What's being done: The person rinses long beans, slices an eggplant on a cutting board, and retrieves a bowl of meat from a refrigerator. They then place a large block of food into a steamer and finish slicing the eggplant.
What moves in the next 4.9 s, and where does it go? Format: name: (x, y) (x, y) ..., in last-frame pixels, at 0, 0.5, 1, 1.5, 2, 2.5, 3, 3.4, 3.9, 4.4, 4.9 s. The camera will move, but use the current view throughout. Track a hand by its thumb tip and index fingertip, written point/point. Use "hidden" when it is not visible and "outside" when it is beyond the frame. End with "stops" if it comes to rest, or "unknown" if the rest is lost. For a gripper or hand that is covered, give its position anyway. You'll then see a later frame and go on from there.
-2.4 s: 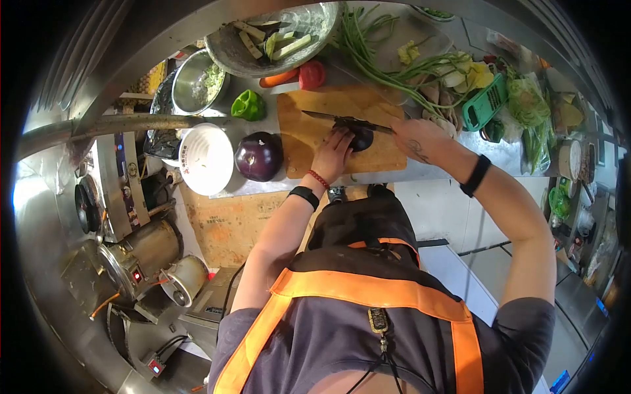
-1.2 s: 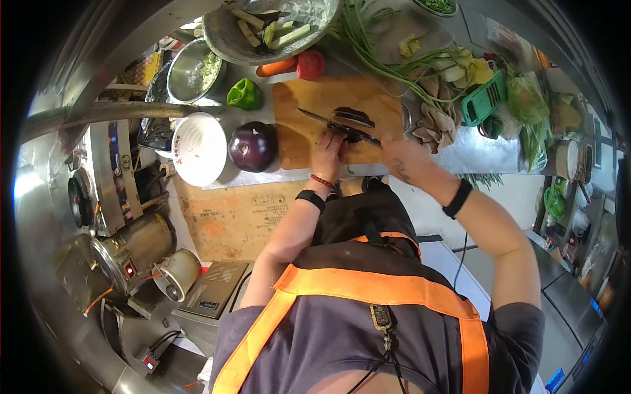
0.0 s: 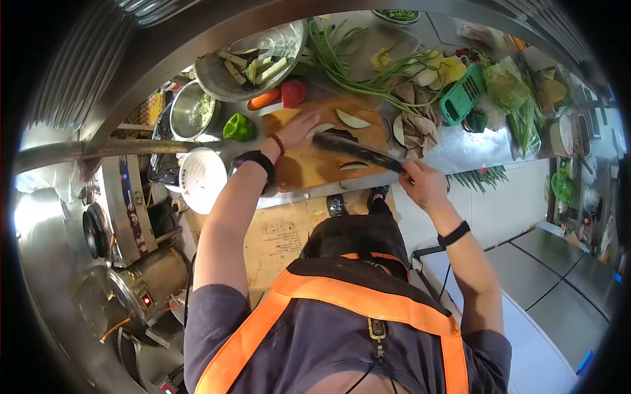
cleaver: (357, 151) (385, 176) (311, 129) (433, 178) (439, 171) (358, 154) (332, 150) (349, 153) (337, 156) (331, 148) (321, 148)
bunch of eggplant wedges: (337, 133) (343, 146) (285, 94) (261, 65) stops
round purple eggplant: (249, 172) (249, 172) (249, 172) (249, 172) (249, 172) (250, 175) (301, 163) (316, 165) (311, 162) stops
single eggplant wedge: (398, 130) (398, 130) (398, 130) (398, 130) (331, 61) hidden hidden hidden hidden hidden hidden
left hand: (322, 123)/(326, 113) (357, 173)/(349, 142) (317, 126)/(305, 105) (389, 135)/(393, 127) (328, 78)/(312, 59) (238, 185)/(240, 186) (310, 189)/(276, 161) (318, 192)/(291, 154) (307, 169)/(283, 151) (306, 162)/(280, 150) (305, 164)/(281, 150)
right hand: (402, 175)/(406, 170) (381, 206)/(381, 214) (313, 180)/(318, 182) (422, 220)/(422, 225) (432, 213)/(430, 219) (373, 196)/(376, 200) (354, 187)/(363, 186) (382, 192)/(390, 189) (369, 193)/(377, 190) (368, 186)/(375, 180) (353, 181)/(360, 174)

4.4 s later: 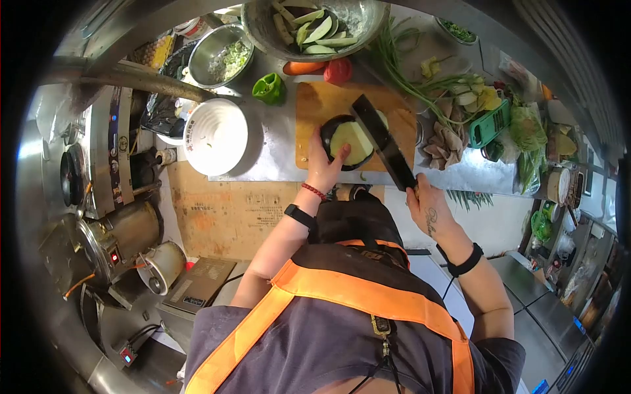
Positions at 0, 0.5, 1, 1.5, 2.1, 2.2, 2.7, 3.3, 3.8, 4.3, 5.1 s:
cleaver: (381, 141) (364, 137) (350, 139) (388, 141) (354, 147) (353, 146) (351, 137) (491, 203) (467, 185) (404, 148) hidden
round purple eggplant: (347, 142) (345, 142) (344, 141) (333, 146) (335, 143) (335, 142) (323, 156) (484, 121) (508, 83) hidden hidden
left hand: (347, 147)/(319, 126) (344, 148)/(319, 126) (344, 148)/(319, 127) (338, 148)/(316, 129) (337, 145)/(317, 130) (336, 144)/(316, 129) (328, 156)/(304, 138) (488, 120)/(481, 107) (513, 106)/(508, 96) (353, 273)/(355, 250) (115, 239)/(120, 236)
right hand: (408, 189)/(415, 185) (389, 178)/(396, 173) (377, 181)/(383, 178) (410, 192)/(416, 184) (388, 198)/(395, 196) (386, 194)/(392, 193) (378, 175)/(379, 158) (480, 231)/(478, 234) (472, 218)/(471, 221) (391, 180)/(396, 169) (150, 234)/(154, 232)

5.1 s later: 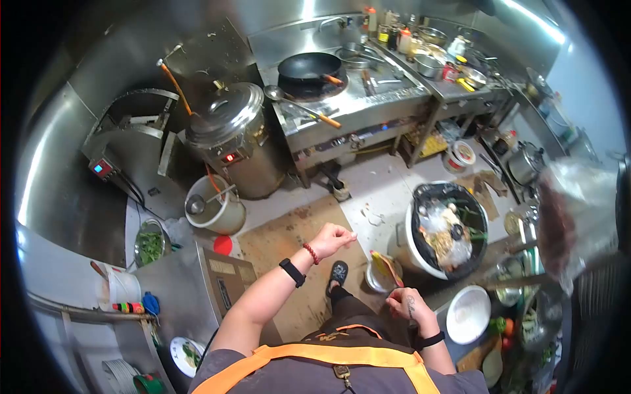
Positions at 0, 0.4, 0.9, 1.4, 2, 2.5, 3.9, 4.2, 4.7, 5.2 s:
long ladle with wooden handle: (299, 105) (299, 105) (299, 101) (309, 44) (334, 64) (342, 73) stops
steel bowl of oil: (431, 35) (431, 35) (431, 35) (431, 35) (431, 35) (432, 33) (432, 41) (435, 39) (443, 31) (414, 22)
left hand: (352, 236)/(352, 239) (312, 164)/(316, 166) (310, 116)/(313, 121) (346, 49)/(349, 52) (354, 65)/(355, 67) (363, 72)/(365, 74) (367, 66)/(374, 74) (369, 66)/(376, 72) (355, 97)/(360, 106) (312, 135)/(321, 143)
right hand: (389, 301)/(390, 303) (339, 148)/(340, 139) (318, 118)/(320, 122) (365, 62)/(359, 64) (431, 22)/(432, 23) (441, 31)/(443, 33) (436, 40)/(435, 43) (436, 41)/(436, 42) (446, 36)/(446, 38) (428, 25)/(429, 26)

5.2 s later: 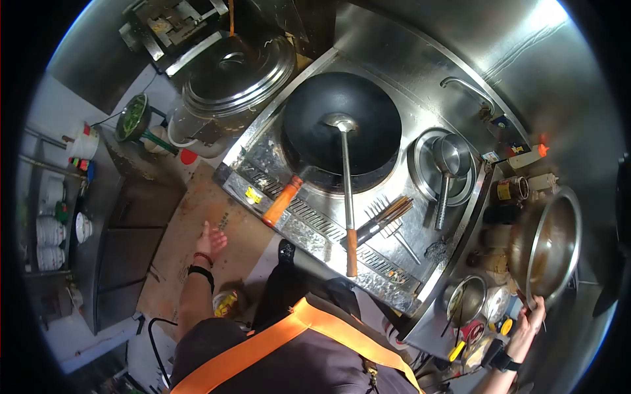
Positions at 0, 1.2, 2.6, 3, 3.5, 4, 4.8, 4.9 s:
steel bowl of oil: (547, 246) (418, 158) (464, 165) (577, 236) (561, 262) (548, 252) (541, 251) (541, 251)
left hand: (204, 222)/(216, 230) (184, 244)/(195, 251) (194, 245)/(204, 255) (264, 245)/(265, 257) (245, 249)/(243, 257) (259, 265)/(254, 270) (189, 183)/(185, 185) (184, 168)/(180, 169)
right hand: (536, 295)/(534, 298) (464, 174)/(464, 175) (479, 234)/(479, 239) (566, 282)/(565, 286) (552, 279)/(551, 278) (536, 262)/(536, 264) (545, 272)/(536, 268) (526, 274)/(518, 271)

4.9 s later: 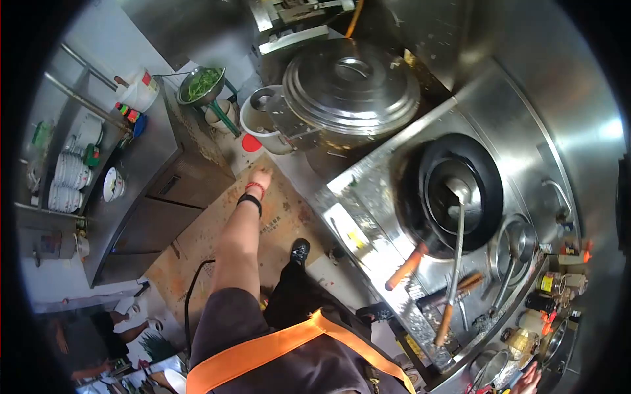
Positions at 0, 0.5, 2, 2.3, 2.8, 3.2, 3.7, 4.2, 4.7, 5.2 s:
steel refrigerator door: hidden hidden (112, 273) (112, 273) (112, 273) (110, 273) (107, 273) (104, 298) (113, 309) (130, 318)
left hand: (270, 172)/(263, 170) (277, 137)/(275, 130) (231, 339)/(234, 338) (182, 305)/(184, 303) (161, 308)/(163, 306) (144, 317)/(145, 316) (121, 295)/(121, 294) (113, 303)/(112, 306) (122, 325)/(114, 325) (125, 331)/(118, 329)
right hand: (545, 360)/(539, 356) (501, 338)/(500, 338) (240, 275)/(247, 252) (145, 258)/(145, 243) (112, 272)/(111, 266) (110, 271)/(109, 267) (115, 266)/(113, 261) (129, 318)/(129, 318) (138, 270)/(139, 268) (145, 249)/(147, 250)

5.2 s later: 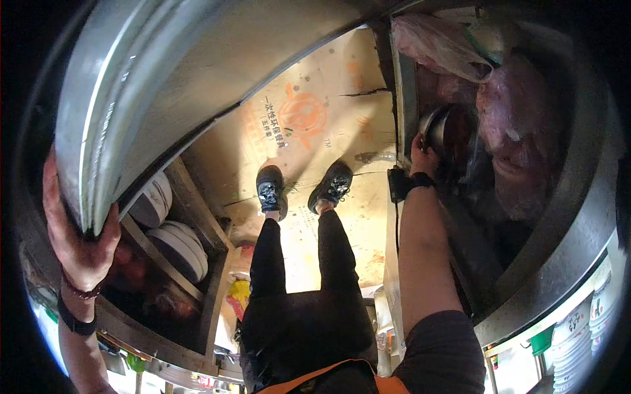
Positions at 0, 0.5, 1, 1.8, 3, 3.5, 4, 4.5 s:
steel refrigerator door: (187, 79) (191, 78) (184, 95) (198, 64) (266, 35) (486, 371) hidden hidden
steel bowl of red meat with chopsticks: (449, 136) (443, 131) (379, 121) (450, 122) (370, 185) outside outside outside
left hand: (93, 207)/(59, 157) (90, 213)/(51, 176) (79, 216)/(55, 183) (83, 211)/(46, 180) (120, 226)/(59, 156) outside/(304, 384) outside outside
right hand: (427, 144)/(423, 139) (414, 138)/(411, 134) (361, 158)/(364, 153) (427, 147)/(433, 143) (380, 217)/(369, 205) outside outside outside

